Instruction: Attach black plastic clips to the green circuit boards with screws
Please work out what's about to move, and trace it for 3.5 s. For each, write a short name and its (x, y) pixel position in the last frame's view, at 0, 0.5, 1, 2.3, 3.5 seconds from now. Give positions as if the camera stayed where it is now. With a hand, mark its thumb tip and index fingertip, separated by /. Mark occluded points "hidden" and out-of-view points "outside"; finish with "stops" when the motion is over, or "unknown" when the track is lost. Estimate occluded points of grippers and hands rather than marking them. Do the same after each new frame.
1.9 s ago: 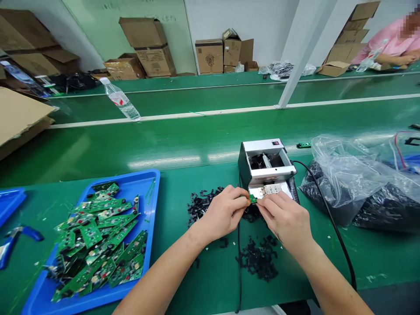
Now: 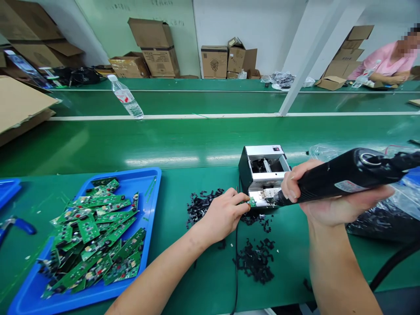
black electric screwdriver: (338, 177) (342, 178) (326, 164) (333, 172) (322, 174)
right hand: (401, 198)/(296, 180) outside/(298, 174) (395, 173)/(283, 169) (401, 180)/(292, 175) (413, 191)/(275, 183)

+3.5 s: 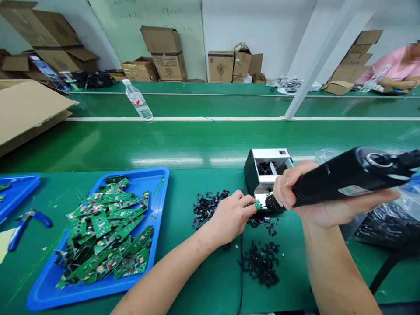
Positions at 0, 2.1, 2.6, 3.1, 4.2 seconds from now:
black electric screwdriver: (335, 179) (283, 195) (299, 197) stops
green circuit board: (258, 205) (243, 155) stops
right hand: outside/(288, 186) (282, 177)/(287, 172) (277, 213)/(271, 210) (252, 229)/(246, 234) (252, 225)/(247, 228)

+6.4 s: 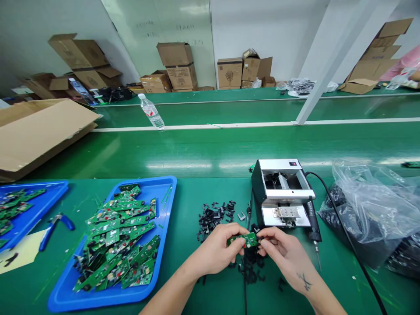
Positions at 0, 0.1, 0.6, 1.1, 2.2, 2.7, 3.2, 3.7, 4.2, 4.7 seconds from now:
black electric screwdriver: (313, 220) (313, 220) (313, 220) (313, 220) (312, 218) (326, 217) (374, 216) (361, 210) (357, 203) (332, 186)
green circuit board: (247, 240) (247, 242) (249, 241) (254, 242) (265, 221) stops
left hand: (245, 240)/(250, 244) (245, 242)/(250, 243) (247, 238)/(248, 243) (249, 238)/(252, 248) (257, 228)/(261, 230) (257, 228)/(261, 229) (257, 229)/(262, 229) (258, 229)/(262, 229) stops
right hand: (263, 240)/(257, 240) (262, 244)/(259, 245) (261, 246)/(263, 252) (266, 245)/(264, 250) (304, 201)/(311, 202) unknown

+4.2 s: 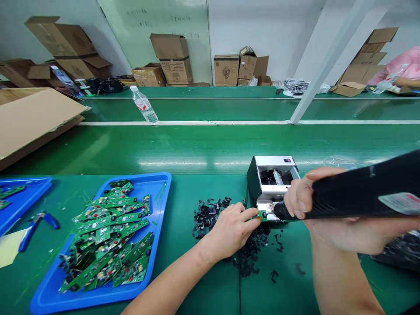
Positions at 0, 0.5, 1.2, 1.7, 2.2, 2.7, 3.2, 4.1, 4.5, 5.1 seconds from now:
black electric screwdriver: (351, 192) (328, 178) (319, 184) (338, 201) (354, 215) (349, 204) (349, 216) (328, 207) (342, 200) (309, 228)
green circuit board: (262, 215) (262, 215) (262, 215) (263, 217) (263, 217) (263, 217) (263, 216) (264, 217) (265, 218) (241, 205)
left hand: (254, 224)/(257, 224) (255, 225)/(258, 224) (255, 225)/(258, 224) (254, 226)/(256, 225) (254, 226)/(256, 224) (255, 226)/(257, 225) (255, 226)/(257, 226) (255, 225)/(258, 226) (258, 228)/(261, 226) (250, 206)/(243, 212)
right hand: outside/(312, 177) (383, 195)/(287, 174) (368, 207)/(280, 182) unknown

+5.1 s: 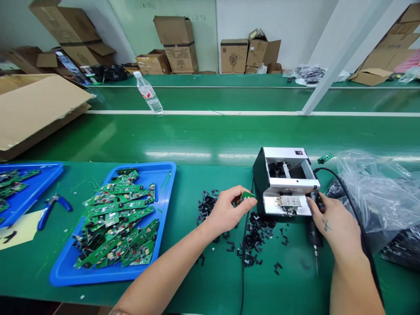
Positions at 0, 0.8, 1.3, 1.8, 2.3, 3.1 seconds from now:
green circuit board: (246, 197) (248, 200) (249, 201) (258, 217) (256, 212) (256, 222)
black plastic clip: hidden hidden hidden hidden (270, 212) (268, 227)
left hand: (256, 198)/(248, 204) (257, 202)/(246, 210) (256, 205)/(246, 212) (272, 232)/(264, 223) (264, 219)/(259, 213) (260, 226)/(255, 224)
right hand: (308, 198)/(316, 195) (265, 249)/(261, 253) (268, 250)/(264, 257) (275, 230)/(264, 228) (276, 216)/(275, 215) (271, 228)/(270, 232)

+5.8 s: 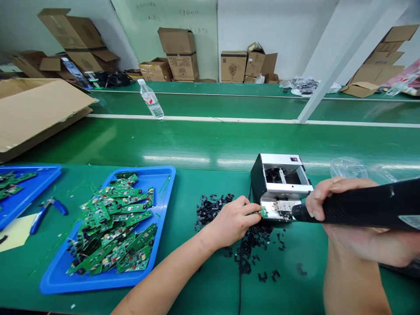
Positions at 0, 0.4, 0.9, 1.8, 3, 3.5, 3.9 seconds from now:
black electric screwdriver: (361, 207) (354, 197) (349, 207) (320, 181) (360, 210) (358, 206) (350, 205)
right hand: outside/(325, 190) outside/(330, 179) outside/(351, 173) (384, 205)/(296, 169) outside/(354, 180) outside/(336, 183) outside/(337, 173)

